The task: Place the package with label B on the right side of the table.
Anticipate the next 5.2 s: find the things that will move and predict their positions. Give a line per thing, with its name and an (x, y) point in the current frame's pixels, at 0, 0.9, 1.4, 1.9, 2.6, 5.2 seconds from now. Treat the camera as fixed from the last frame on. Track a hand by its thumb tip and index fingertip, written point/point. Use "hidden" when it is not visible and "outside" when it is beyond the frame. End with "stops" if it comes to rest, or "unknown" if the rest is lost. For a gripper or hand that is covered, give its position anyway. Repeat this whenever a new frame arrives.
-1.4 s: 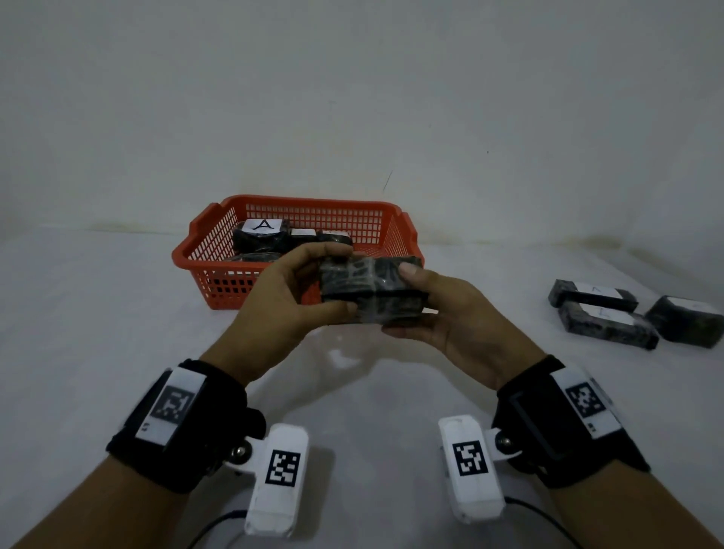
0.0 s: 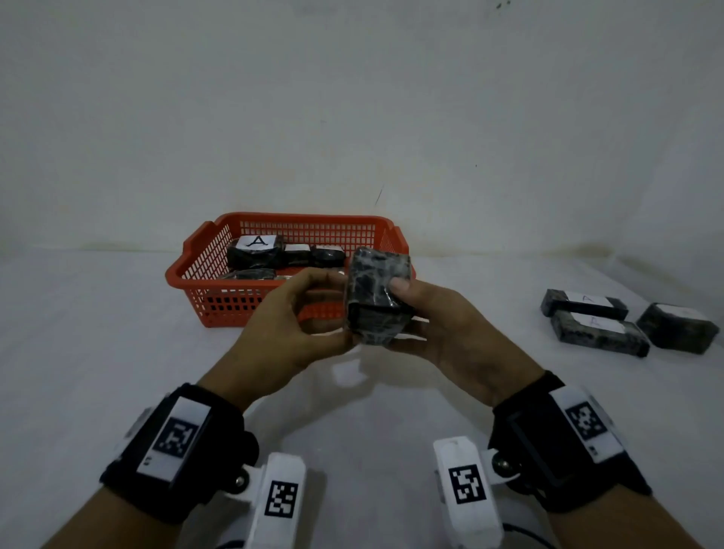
dark wrapped package labeled B: (378, 295) (372, 316) (375, 307) (375, 317) (380, 314) outside
left hand: (360, 339)/(350, 284) (370, 320)/(375, 291) (375, 352)/(352, 258) (369, 341)/(361, 275) (374, 301)/(385, 303) (719, 343)/(694, 344)
right hand: (395, 287)/(368, 290) (375, 315)/(371, 282) (386, 297)/(369, 298) (398, 282)/(370, 296) (392, 298)/(369, 296) outside

